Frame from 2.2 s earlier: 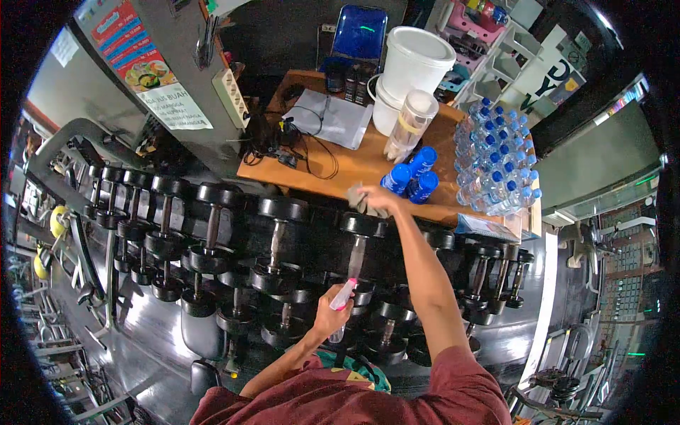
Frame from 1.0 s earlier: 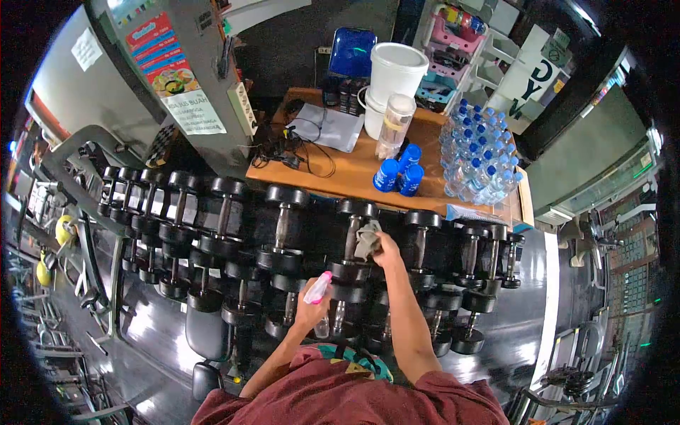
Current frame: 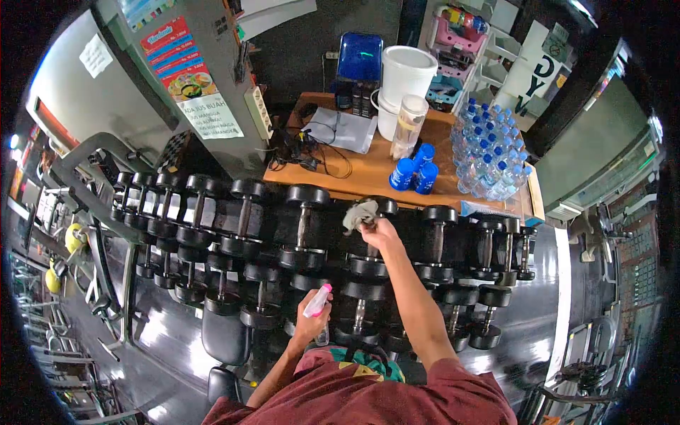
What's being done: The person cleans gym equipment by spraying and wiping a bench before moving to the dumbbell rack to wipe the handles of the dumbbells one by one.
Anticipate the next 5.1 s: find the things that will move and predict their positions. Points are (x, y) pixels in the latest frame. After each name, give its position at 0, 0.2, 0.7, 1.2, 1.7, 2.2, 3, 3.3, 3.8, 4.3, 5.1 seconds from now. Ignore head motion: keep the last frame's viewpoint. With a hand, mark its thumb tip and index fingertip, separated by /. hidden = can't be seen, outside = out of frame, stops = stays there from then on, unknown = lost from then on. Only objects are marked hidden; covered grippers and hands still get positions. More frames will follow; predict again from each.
clear spray bottle with pink nozzle: (319, 312) (322, 309) (335, 300) (345, 293) (347, 286) (336, 294) (330, 293) (325, 295) (330, 300) (321, 305) (328, 310)
grey cleaning cloth: (360, 215) (378, 217) (408, 241) (428, 279) (412, 249) (365, 247) (347, 254) (378, 259) (371, 256) (355, 264) (370, 258)
left hand: (329, 305)/(330, 297) (332, 302)/(333, 293) (349, 290)/(350, 285) (356, 282)/(353, 281) (359, 276)/(356, 273) (349, 285)/(346, 283) (341, 285)/(340, 279) (336, 288)/(335, 283) (343, 293)/(342, 290) (333, 296)/(333, 292) (342, 300)/(341, 296)
right hand: (371, 214)/(368, 209) (389, 219)/(386, 213) (418, 246)/(414, 237) (437, 286)/(433, 278) (418, 254)/(419, 247) (368, 253)/(357, 250) (359, 259)/(347, 257) (393, 257)/(380, 254) (383, 256)/(374, 251) (356, 286)/(347, 277) (358, 270)/(349, 265)

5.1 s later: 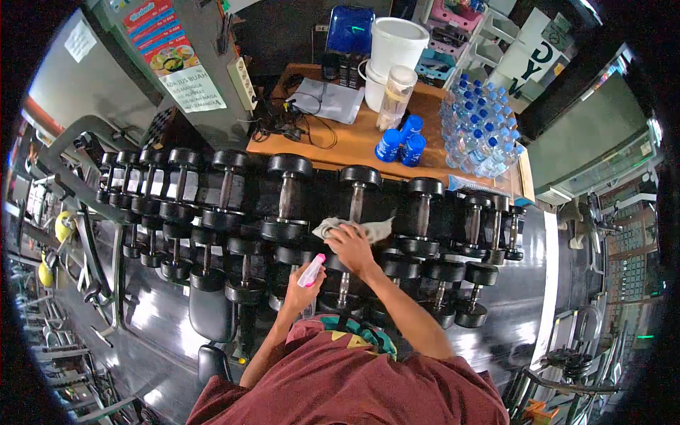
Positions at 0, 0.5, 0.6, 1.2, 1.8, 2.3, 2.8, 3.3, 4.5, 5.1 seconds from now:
clear spray bottle with pink nozzle: (309, 283) (312, 295) (314, 296) (310, 309) (273, 314) (265, 312) (259, 315) (264, 315) (298, 312) (316, 309)
grey cleaning cloth: (353, 229) (342, 230) (337, 238) (376, 252) (343, 251) (336, 260) (329, 243) (369, 255) (369, 322) (396, 316)
left hand: (324, 273)/(322, 268) (325, 286)/(324, 283) (326, 288)/(325, 284) (321, 297)/(319, 292) (286, 306)/(285, 302) (277, 304)/(277, 300) (272, 309)/(271, 305) (277, 308)/(276, 302) (310, 303)/(309, 302) (328, 296)/(325, 294)
right hand: (340, 242)/(331, 237) (327, 247)/(323, 244) (340, 253)/(331, 251) (378, 258)/(381, 249) (361, 245)/(357, 241) (332, 275)/(336, 255) (338, 240)/(336, 234) (383, 260)/(382, 248) (378, 326)/(384, 312) (400, 322)/(408, 306)

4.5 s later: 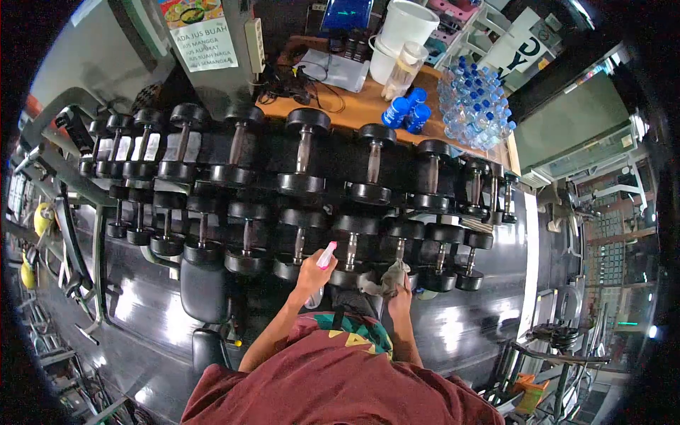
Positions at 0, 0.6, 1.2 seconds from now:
clear spray bottle with pink nozzle: (320, 271) (340, 265) (347, 281)
grey cleaning cloth: (387, 280) (411, 272) (359, 218)
left hand: (333, 260)/(331, 259) (352, 250)/(347, 249) (356, 269)/(352, 269)
right hand: (396, 283)/(400, 269) (417, 278)/(421, 263) (354, 230)/(346, 221)

